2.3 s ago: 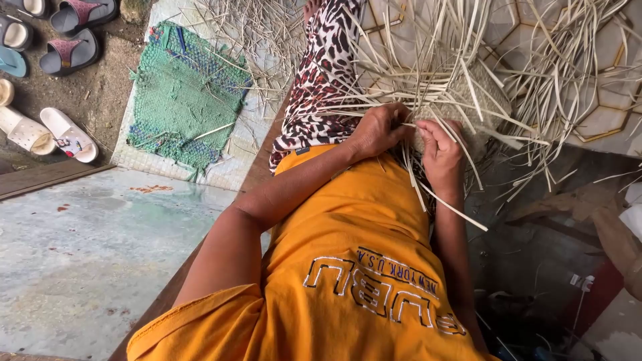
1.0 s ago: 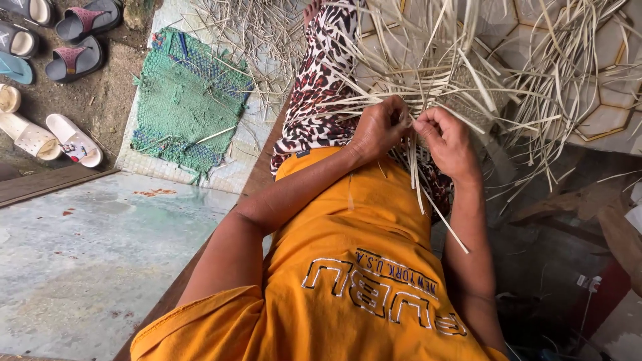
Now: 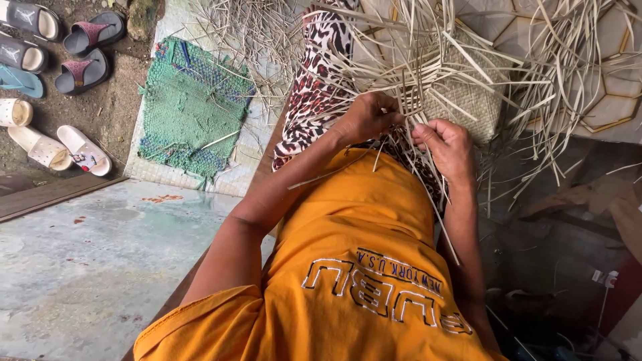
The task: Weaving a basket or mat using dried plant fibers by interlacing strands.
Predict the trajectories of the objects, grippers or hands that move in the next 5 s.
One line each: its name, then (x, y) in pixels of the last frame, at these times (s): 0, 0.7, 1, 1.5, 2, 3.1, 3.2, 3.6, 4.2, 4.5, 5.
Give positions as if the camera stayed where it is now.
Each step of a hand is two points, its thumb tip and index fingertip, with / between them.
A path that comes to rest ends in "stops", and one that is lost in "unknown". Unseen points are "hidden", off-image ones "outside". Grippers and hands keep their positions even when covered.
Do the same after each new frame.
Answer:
partly woven straw basket with loose strands: (453, 88) (461, 73) (455, 79) (453, 83) (452, 80) (441, 80) stops
right hand: (418, 125)/(418, 134) (424, 116)/(419, 126) (426, 115)/(418, 126) (412, 110)/(431, 90) (409, 117)/(409, 117) (406, 117)/(401, 118) (404, 111)/(399, 112) (406, 111)/(406, 110) (402, 107)/(408, 106) (410, 115)/(407, 115) (411, 103)/(411, 104)

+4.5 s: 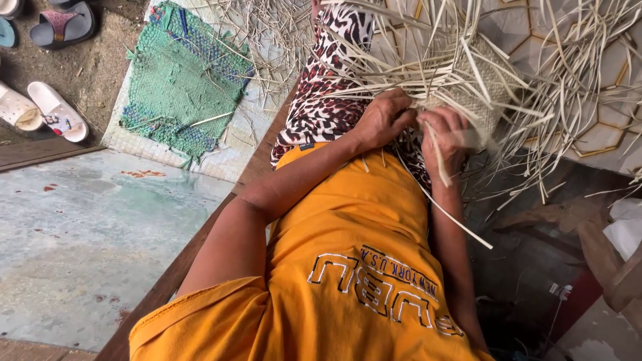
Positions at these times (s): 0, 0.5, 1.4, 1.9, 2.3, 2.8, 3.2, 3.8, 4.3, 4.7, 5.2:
partly woven straw basket with loose strands: (463, 88) (464, 85) (465, 82) (463, 80) (469, 77) (467, 78) (475, 83) (461, 82) (459, 84) (463, 83) (474, 84)
left hand: (415, 112)/(407, 117) (419, 115)/(411, 113) (416, 107)/(412, 114) (414, 109)/(413, 96) (414, 114)/(413, 105) (408, 112)/(409, 101) (418, 106)/(414, 98) (396, 114)/(394, 112) (349, 116)/(352, 109) (406, 117)/(392, 114) (411, 110)/(407, 107)
right hand: (424, 116)/(421, 115) (429, 103)/(428, 104) (426, 112)/(421, 112) (417, 128)/(412, 131) (423, 108)/(421, 101) (418, 108)/(418, 105) (411, 122)/(412, 121) (421, 120)/(424, 139) (423, 127)/(419, 135) (424, 123)/(417, 131) (421, 123)/(423, 141)

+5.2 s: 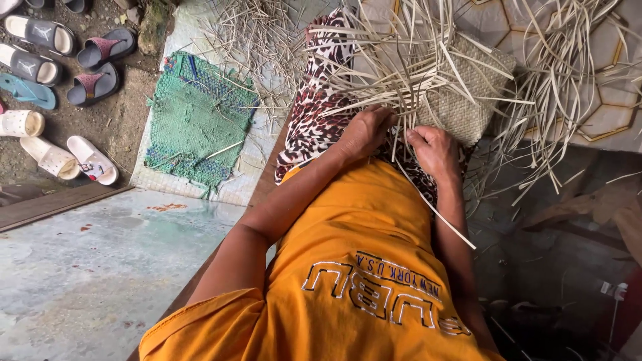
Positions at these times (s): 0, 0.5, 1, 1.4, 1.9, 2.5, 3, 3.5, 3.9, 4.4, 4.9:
partly woven straw basket with loose strands: (453, 86) (448, 82) (447, 78) (443, 76) (434, 79) (431, 83) (435, 88) (437, 92) (444, 90) (437, 93) (443, 98)
left hand: (396, 119)/(393, 116) (399, 126)/(400, 124) (390, 121)/(394, 115) (388, 117)/(394, 112) (380, 116)/(387, 112) (377, 112)/(384, 108) (391, 116)/(396, 113) (383, 105)/(390, 111) (396, 113)/(398, 114) (385, 109)/(389, 114) (394, 117)/(396, 122)
right hand: (409, 129)/(415, 146) (399, 124)/(409, 148) (419, 114)/(412, 103) (407, 106)/(402, 104) (394, 103)/(395, 100) (394, 104)/(395, 103) (393, 102)/(396, 99) (390, 122)/(389, 119) (397, 102)/(399, 102) (393, 120)/(391, 122) (398, 112)/(399, 109)

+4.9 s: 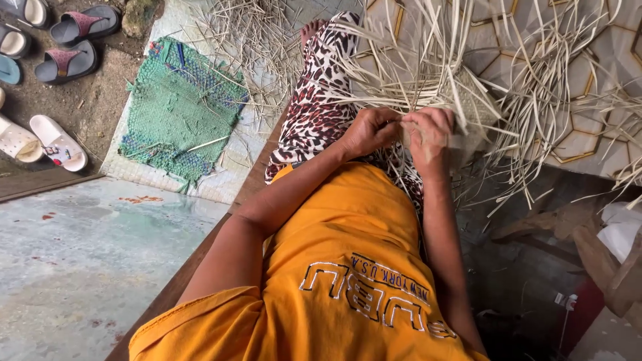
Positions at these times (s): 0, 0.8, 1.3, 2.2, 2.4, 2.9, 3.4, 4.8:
partly woven straw basket with loose strands: (449, 110) (447, 111) (450, 113) (444, 102) (444, 101) (442, 99) (445, 98) (445, 93)
left hand: (400, 124)/(402, 129) (401, 123)/(397, 129) (406, 130)/(401, 130) (404, 127)/(400, 118) (402, 127)/(402, 120) (404, 134)/(404, 118) (401, 120)/(396, 109) (391, 115)/(391, 118)
right hand: (404, 120)/(405, 117) (403, 126)/(407, 125) (420, 114)/(416, 113) (411, 129)/(406, 127) (414, 131)/(412, 121) (415, 120)/(406, 114) (412, 117)/(407, 113) (409, 124)/(403, 133)

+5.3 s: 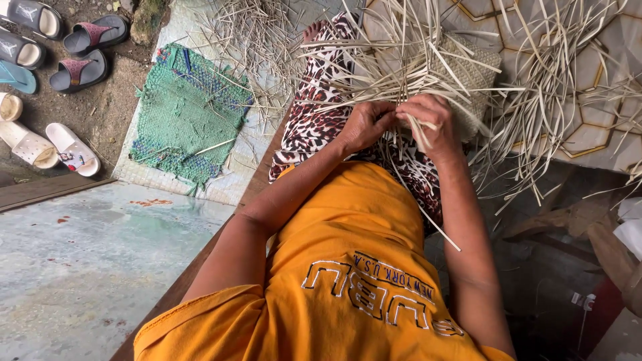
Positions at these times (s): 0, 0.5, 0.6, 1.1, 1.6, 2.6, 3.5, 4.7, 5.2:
partly woven straw basket with loose strands: (445, 86) (444, 89) (444, 91) (448, 99) (459, 105) (461, 109) (455, 104) (451, 97) (447, 100)
left hand: (393, 111)/(402, 113) (394, 116)/(401, 116) (391, 114)/(395, 117) (403, 116)/(407, 116) (405, 110)/(411, 115) (409, 113)/(410, 116) (411, 122)/(406, 123) (413, 114)/(410, 119) (414, 115)/(411, 114)
right hand: (402, 112)/(398, 109) (402, 107)/(402, 107) (400, 110)/(400, 109) (406, 110)/(417, 111) (409, 122)/(408, 121) (407, 125)/(406, 125) (423, 111)/(418, 111) (421, 106)/(423, 100) (420, 114)/(421, 108)

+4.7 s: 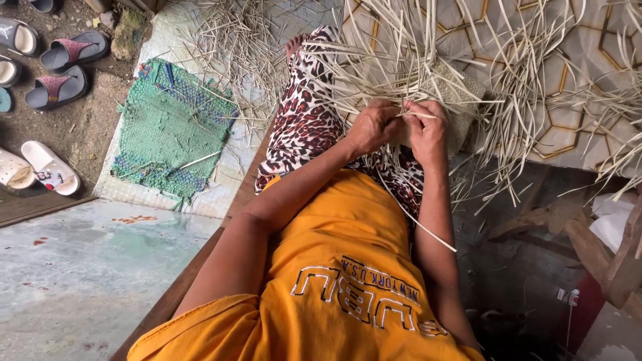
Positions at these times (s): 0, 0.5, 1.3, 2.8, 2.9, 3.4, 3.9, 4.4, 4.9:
left hand: (398, 120)/(395, 125) (399, 121)/(396, 120) (404, 118)/(408, 116) (397, 128)/(396, 122) (395, 127)/(394, 121) (399, 123)/(394, 116) (412, 119)/(405, 117) (413, 117)/(403, 119) (414, 126)/(403, 124)
right hand: (405, 112)/(407, 106) (405, 119)/(406, 114) (407, 113)/(407, 108) (404, 124)/(399, 124) (407, 124)/(400, 132) (404, 120)/(405, 118) (378, 163)/(375, 161) (396, 131)/(398, 158) (385, 142)/(392, 160)

